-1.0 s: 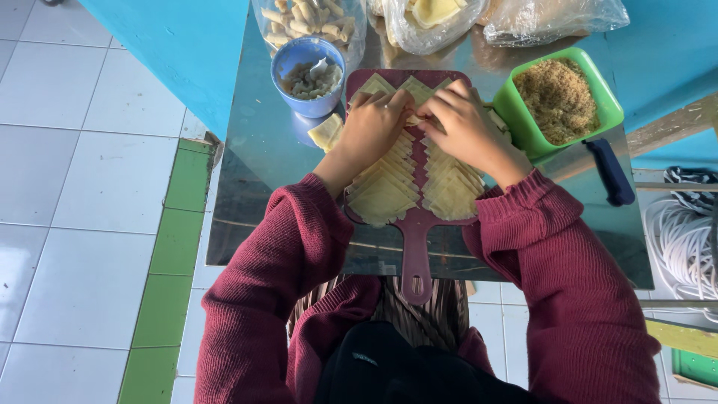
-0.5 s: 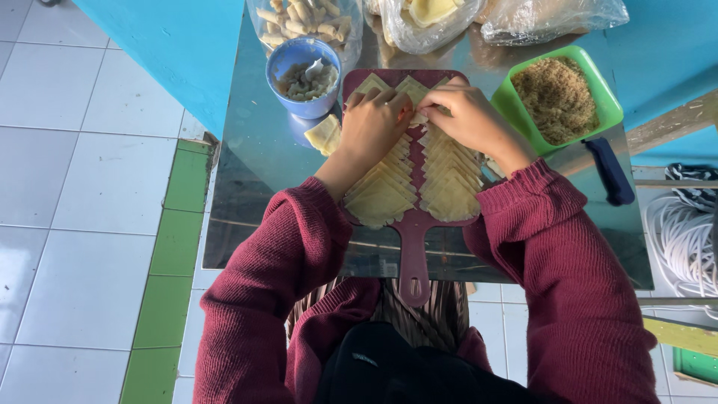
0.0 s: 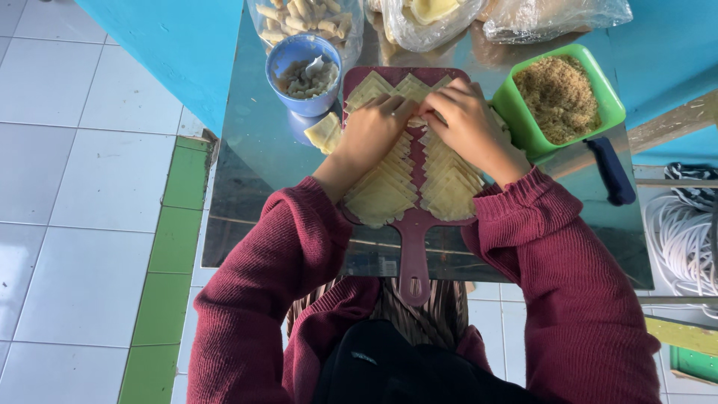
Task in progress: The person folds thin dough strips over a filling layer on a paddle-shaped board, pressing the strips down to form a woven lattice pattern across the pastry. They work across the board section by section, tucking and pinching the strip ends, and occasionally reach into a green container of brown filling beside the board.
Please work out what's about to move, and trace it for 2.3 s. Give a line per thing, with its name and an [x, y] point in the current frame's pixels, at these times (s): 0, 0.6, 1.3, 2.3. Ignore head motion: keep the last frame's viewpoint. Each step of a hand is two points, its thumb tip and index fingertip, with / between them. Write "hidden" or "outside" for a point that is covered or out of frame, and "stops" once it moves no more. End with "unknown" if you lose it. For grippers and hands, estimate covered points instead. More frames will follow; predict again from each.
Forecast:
small filled dough wrapper: [416, 120] [415, 116] [415, 114] [409, 106]
left hand: [410, 117]/[409, 109] [411, 112]/[408, 107] [408, 116]/[405, 107] [393, 115]/[400, 96]
right hand: [423, 118]/[428, 111] [422, 118]/[426, 109] [421, 114]/[424, 105] [417, 103]/[419, 85]

